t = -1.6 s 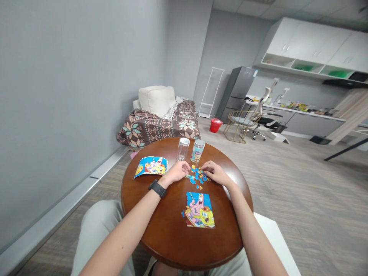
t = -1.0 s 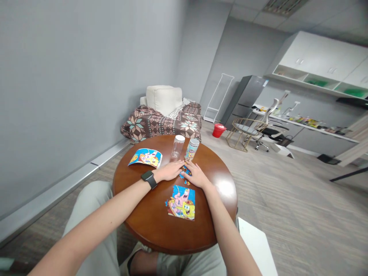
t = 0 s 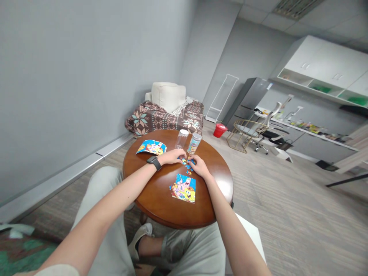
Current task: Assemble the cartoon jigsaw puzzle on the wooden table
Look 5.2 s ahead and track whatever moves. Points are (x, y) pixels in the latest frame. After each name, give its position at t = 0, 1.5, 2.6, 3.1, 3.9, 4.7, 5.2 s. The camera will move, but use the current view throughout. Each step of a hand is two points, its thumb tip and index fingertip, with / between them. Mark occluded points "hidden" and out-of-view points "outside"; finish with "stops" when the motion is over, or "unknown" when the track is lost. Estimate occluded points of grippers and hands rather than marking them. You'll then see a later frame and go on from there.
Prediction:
left hand: (182, 163)/(185, 160) (179, 161)/(180, 161) (182, 158)/(182, 161) (183, 155)/(183, 158) (184, 156)/(189, 157) (188, 160)/(189, 158) (189, 163)/(191, 158)
right hand: (189, 162)/(188, 161) (196, 163)/(193, 161) (196, 161)/(191, 160) (205, 165)/(201, 159) (200, 161)/(197, 157) (198, 158)/(195, 162) (196, 162)/(193, 164)

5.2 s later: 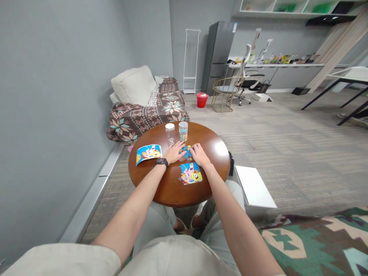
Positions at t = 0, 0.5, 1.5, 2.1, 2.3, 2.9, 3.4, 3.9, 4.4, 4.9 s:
right hand: (191, 149)/(190, 150) (187, 155)/(187, 149) (186, 156)/(188, 149) (191, 153)/(187, 149) (194, 150)/(188, 147) (199, 148)/(194, 152) (200, 150)/(195, 152) (201, 149)/(196, 152) (201, 149)/(195, 152) (197, 152)/(195, 150)

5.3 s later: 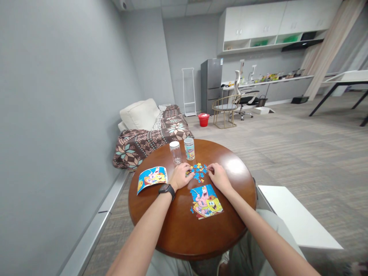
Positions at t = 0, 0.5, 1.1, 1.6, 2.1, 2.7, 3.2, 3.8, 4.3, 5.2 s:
right hand: (210, 171)/(208, 171) (211, 171)/(208, 170) (214, 171)/(211, 171) (214, 172)/(210, 172) (214, 173)/(210, 172) (214, 173)/(210, 172) (214, 173)/(210, 172) (215, 173)/(210, 172) (212, 173)/(207, 174) (202, 179)/(204, 178)

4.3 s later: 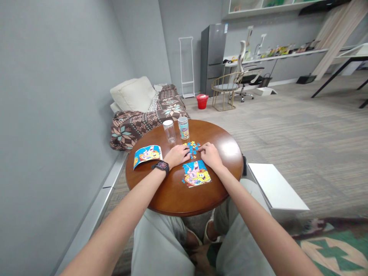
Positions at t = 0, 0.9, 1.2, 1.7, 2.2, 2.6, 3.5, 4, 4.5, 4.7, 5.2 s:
left hand: (190, 154)/(190, 152) (189, 152)/(189, 150) (188, 154)/(188, 152) (184, 152)/(186, 151) (182, 153)/(182, 152) (183, 154)/(181, 149) (181, 151)/(182, 150) (181, 151)/(180, 150) (181, 151)/(181, 150) (180, 151)/(180, 150) (183, 156)/(183, 150)
right hand: (204, 150)/(198, 152) (194, 155)/(195, 155) (195, 155)/(196, 155) (195, 154)/(196, 155) (195, 155)/(196, 155) (196, 155)/(196, 154) (199, 153)/(195, 151) (200, 153)/(195, 150) (199, 154)/(194, 153) (196, 156)/(194, 156) (200, 154)/(196, 156)

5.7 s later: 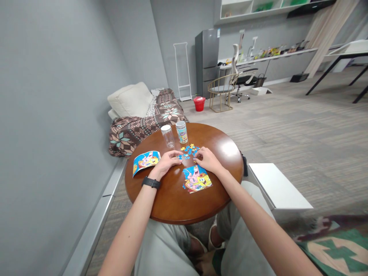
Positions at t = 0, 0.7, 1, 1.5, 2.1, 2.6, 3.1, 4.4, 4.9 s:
left hand: (183, 162)/(182, 155) (184, 160)/(180, 156) (183, 159)/(182, 155) (182, 155)/(178, 156) (181, 160)/(179, 158) (179, 158)/(177, 156) (177, 155)/(177, 155) (180, 163)/(181, 162) (181, 162)/(180, 157)
right hand: (195, 159)/(195, 159) (204, 153)/(197, 152) (204, 156)/(197, 153) (202, 157)/(197, 154) stops

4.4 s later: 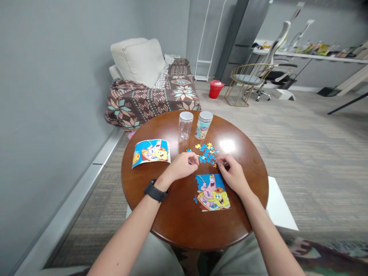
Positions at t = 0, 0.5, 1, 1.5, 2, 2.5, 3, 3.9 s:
blue puzzle piece: hidden (193, 166) (192, 166) (195, 166) (195, 166) (200, 170) (201, 170) (200, 164)
left hand: (195, 166)/(196, 166) (195, 166)/(197, 158) (190, 168)/(197, 159) (190, 169)/(197, 160) (193, 172)/(199, 162) (194, 171)/(197, 160) (200, 171)/(202, 165) (201, 166)/(199, 158)

